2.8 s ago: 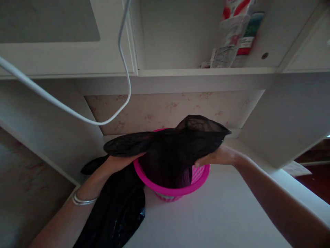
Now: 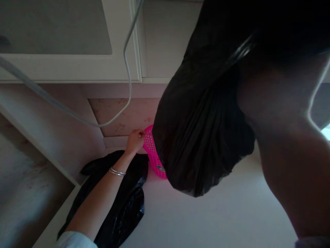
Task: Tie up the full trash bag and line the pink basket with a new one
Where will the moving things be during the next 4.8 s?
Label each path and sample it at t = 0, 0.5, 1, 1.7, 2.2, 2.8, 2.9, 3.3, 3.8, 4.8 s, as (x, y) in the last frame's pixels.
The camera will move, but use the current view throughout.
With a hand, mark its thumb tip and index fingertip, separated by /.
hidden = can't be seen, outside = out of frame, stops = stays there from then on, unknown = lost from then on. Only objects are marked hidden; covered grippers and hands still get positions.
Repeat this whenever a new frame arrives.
filled black trash bag: (204, 124) (185, 160) (171, 187) (170, 185) (170, 188) (171, 187) (171, 185) (170, 190) (170, 198) (172, 208)

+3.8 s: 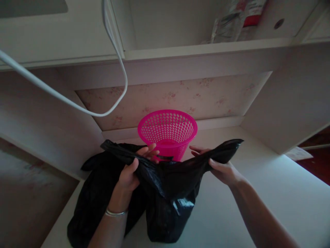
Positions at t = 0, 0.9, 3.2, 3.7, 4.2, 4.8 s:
filled black trash bag: (170, 200) (174, 208) (178, 209) (182, 209) (180, 211) (180, 208)
left hand: (135, 158)/(143, 149) (172, 165)/(164, 167) unknown
right hand: (208, 160)/(199, 155) (185, 176)/(179, 169) (186, 185)/(188, 180) (192, 184)/(193, 186) (189, 178)/(195, 190) (190, 182)/(180, 171)

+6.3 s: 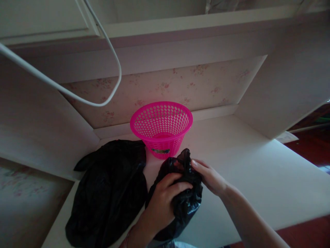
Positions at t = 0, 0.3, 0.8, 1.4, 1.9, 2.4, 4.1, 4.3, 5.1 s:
filled black trash bag: (177, 201) (177, 201) (179, 192) (177, 203) (175, 200) (182, 199) (227, 144) (229, 146) (229, 146)
empty black trash bag: (107, 192) (107, 192) (107, 192) (107, 192) (107, 192) (107, 192) (107, 192) (107, 192) (121, 196)
left hand: (185, 197)/(194, 188) (186, 194)/(194, 186) (185, 218)/(189, 212) (187, 176)/(190, 171) (179, 169)/(190, 165) (169, 179)/(172, 173) (118, 194)/(117, 193) (90, 196)/(87, 194) (127, 231)/(131, 208)
right hand: (189, 161)/(179, 161) (188, 159)/(185, 167) (192, 142)/(191, 148) (187, 173)/(176, 160) (171, 194)/(169, 176) (195, 178)/(184, 171) (227, 145)/(248, 126) (211, 160)/(217, 145) (140, 199)/(131, 184)

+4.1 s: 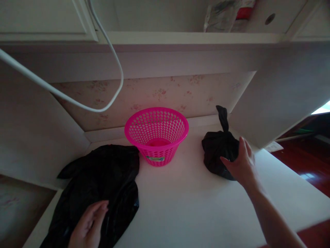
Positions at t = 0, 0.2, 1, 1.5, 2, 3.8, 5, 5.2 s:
empty black trash bag: (98, 189) (98, 189) (104, 213) (104, 211) (92, 209) hidden (133, 154) (130, 156)
pink plastic basket: (157, 136) (157, 136) (157, 136) (157, 136) (157, 136) (163, 156) (171, 168) (171, 168)
left hand: (105, 207)/(104, 205) (73, 210)/(70, 206) outside/(119, 222) (119, 202)/(122, 203) (112, 197)/(118, 186) unknown
right hand: (220, 154)/(240, 137) (205, 170)/(211, 155) (130, 212)/(121, 194) (140, 217)/(132, 219) (140, 221)/(140, 193) (176, 181)/(170, 173) (163, 137)/(156, 131) (165, 113)/(164, 115)

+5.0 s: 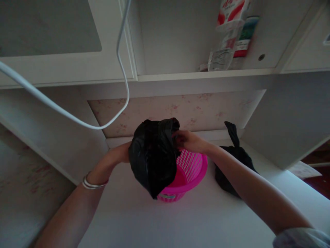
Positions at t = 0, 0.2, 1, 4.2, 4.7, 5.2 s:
empty black trash bag: (154, 155) (151, 156) (163, 164) (172, 178) (168, 173) (175, 173)
right hand: (175, 146)/(169, 140) (177, 125)/(176, 127) unknown

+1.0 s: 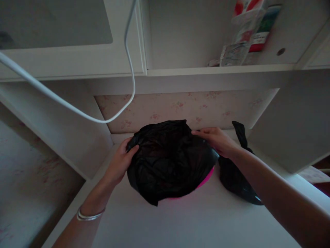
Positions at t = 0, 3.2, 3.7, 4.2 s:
empty black trash bag: (168, 161) (177, 175) (173, 170) (181, 171)
left hand: (140, 144)/(137, 136) (134, 177)/(152, 185) (167, 207)/(177, 210) (135, 176)/(165, 177)

